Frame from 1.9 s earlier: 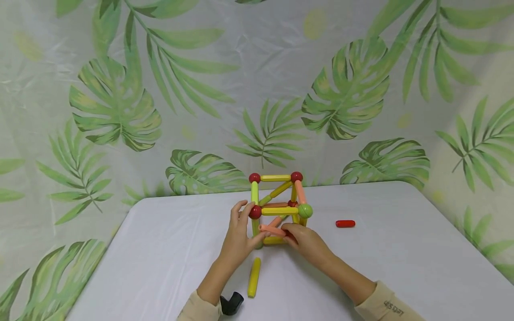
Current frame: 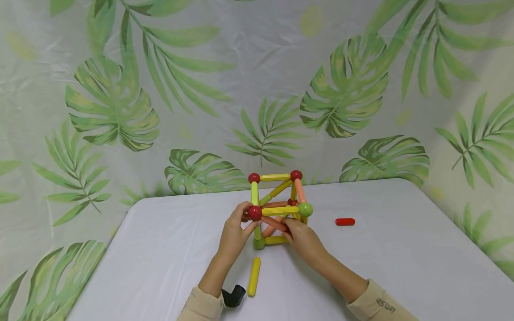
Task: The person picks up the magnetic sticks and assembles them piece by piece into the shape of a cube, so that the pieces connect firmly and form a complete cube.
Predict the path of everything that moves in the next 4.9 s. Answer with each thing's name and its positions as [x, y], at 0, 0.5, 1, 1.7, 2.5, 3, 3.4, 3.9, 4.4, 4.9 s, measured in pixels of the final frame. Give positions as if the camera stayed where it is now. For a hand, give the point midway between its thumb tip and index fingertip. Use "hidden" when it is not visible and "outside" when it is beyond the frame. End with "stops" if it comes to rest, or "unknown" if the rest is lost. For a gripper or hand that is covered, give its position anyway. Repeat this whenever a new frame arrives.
long yellow magnetic stick: [255, 276] [255, 276] [255, 276] [255, 276] [255, 276] [243, 274] [230, 252] [224, 241] [222, 236] [222, 223]
short red magnetic stick: [345, 221] [345, 221] [345, 221] [345, 221] [345, 221] [344, 222] [343, 231] [337, 205] [310, 197] [305, 201]
left hand: [261, 213] [261, 213] [261, 212] [262, 212] [260, 249] [252, 267] [238, 243] [230, 229] [226, 224] [224, 216]
right hand: [284, 229] [284, 227] [304, 218] [307, 213] [332, 217] [343, 223] [344, 231] [337, 203] [310, 196] [304, 200]

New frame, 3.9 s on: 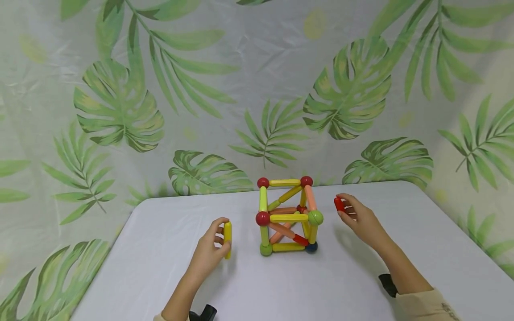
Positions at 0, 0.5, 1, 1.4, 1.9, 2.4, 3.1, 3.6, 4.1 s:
long yellow magnetic stick: [227, 241] [225, 236] [226, 223] [255, 200] [278, 188] [281, 186] [278, 186] [279, 189] [280, 192]
short red magnetic stick: [340, 206] [313, 198] [308, 202] [306, 202] [303, 204] stops
left hand: [234, 230] [229, 224] [228, 216] [251, 195] [273, 181] [277, 177] [272, 182] [271, 186] [273, 189]
right hand: [340, 204] [313, 197] [307, 201] [305, 201] [302, 205] [300, 205] [291, 197] stops

